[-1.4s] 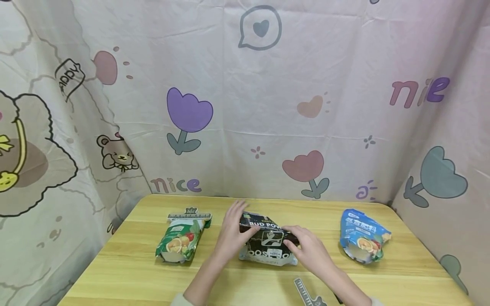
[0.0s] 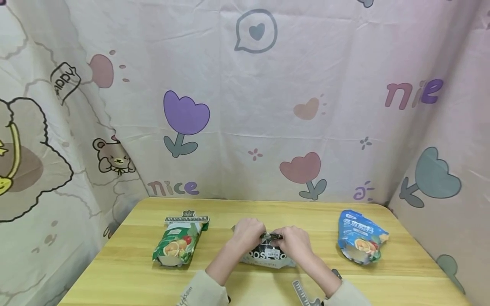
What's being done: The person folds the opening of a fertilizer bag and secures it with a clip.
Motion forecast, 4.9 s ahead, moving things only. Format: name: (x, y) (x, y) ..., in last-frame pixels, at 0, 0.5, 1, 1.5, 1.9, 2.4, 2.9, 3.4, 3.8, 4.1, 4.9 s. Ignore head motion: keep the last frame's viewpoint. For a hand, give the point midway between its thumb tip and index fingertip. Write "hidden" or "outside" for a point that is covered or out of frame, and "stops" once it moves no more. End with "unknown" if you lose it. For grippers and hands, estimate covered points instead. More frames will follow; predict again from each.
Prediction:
left hand: (253, 240) (254, 241) (260, 240) (261, 240) (256, 236) (246, 232) (246, 238) (247, 240) (244, 240) (242, 240) (263, 237)
right hand: (267, 243) (267, 244) (266, 240) (268, 238) (275, 238) (283, 238) (280, 239) (276, 241) (279, 242) (283, 243) (266, 237)

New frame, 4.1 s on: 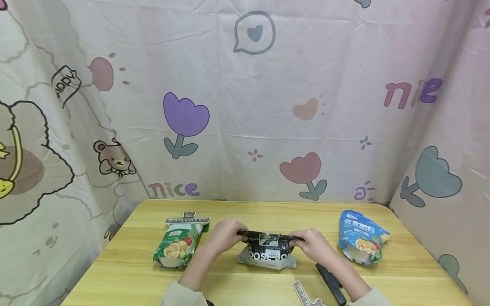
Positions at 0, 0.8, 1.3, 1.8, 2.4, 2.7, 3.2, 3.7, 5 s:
left hand: (242, 240) (263, 238) (261, 238) (257, 236) (247, 235) (254, 240) (256, 240) (248, 241) (244, 238)
right hand: (284, 244) (266, 237) (269, 238) (276, 238) (280, 236) (268, 239) (267, 240) (278, 242) outside

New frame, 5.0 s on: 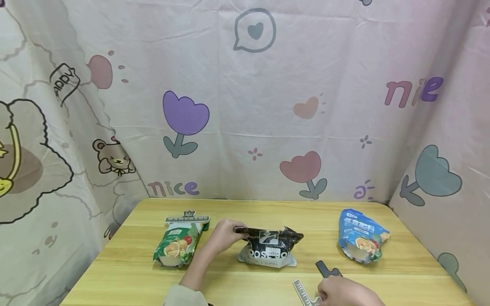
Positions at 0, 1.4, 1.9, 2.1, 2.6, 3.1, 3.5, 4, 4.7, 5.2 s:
black and white fertilizer bag: (269, 248) (269, 249) (269, 249) (268, 250) (268, 250) (269, 250) (269, 249) (268, 245) (266, 238) (265, 239)
piano-key bag clip: (305, 296) (288, 229) (273, 228) (267, 229) (264, 230) (274, 232) (274, 232) (274, 225) (269, 213) (267, 216)
right hand: outside (296, 234) (277, 230) (269, 230) (265, 232) (285, 238) (288, 239) (282, 244) (282, 240) (281, 244)

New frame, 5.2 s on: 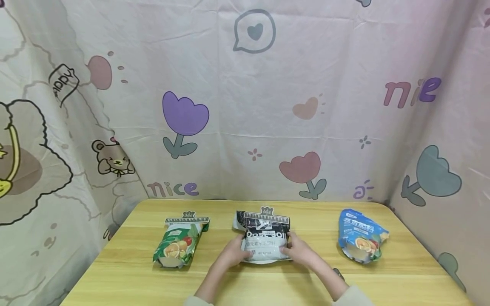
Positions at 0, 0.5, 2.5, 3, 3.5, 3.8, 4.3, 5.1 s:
left hand: (243, 247) (241, 252) (345, 248) (340, 247) (343, 260) (339, 255) (332, 227) (337, 228)

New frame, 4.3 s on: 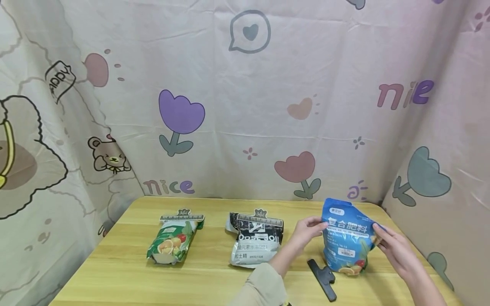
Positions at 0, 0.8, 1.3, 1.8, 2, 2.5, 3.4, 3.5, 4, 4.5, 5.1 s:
blue fertilizer bag: (348, 236) (351, 238) (351, 239) (351, 238) (348, 239) (348, 251) (347, 253) stops
left hand: (324, 225) (328, 226) (329, 227) (330, 228) (330, 225) (344, 235) (344, 235) (344, 235) (343, 240) stops
right hand: (372, 228) (378, 230) (377, 230) (368, 224) (355, 230) (349, 236) (346, 236) (348, 236) (346, 241) stops

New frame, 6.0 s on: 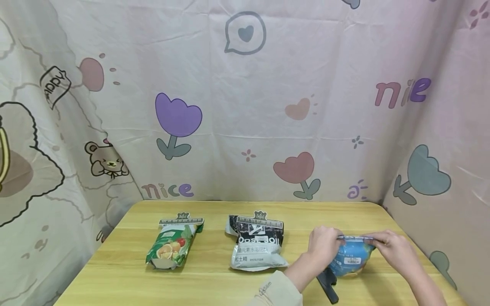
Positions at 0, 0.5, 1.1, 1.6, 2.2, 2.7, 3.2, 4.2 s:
right hand: (364, 242) (365, 238) (371, 235) (369, 233) (350, 237) (361, 237) (371, 236) (321, 283)

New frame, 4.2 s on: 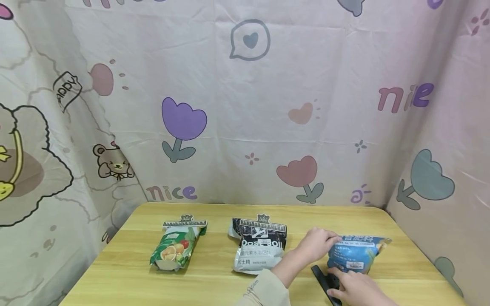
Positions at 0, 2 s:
black bag clip: (327, 284) (345, 293)
right hand: (324, 287) (346, 296)

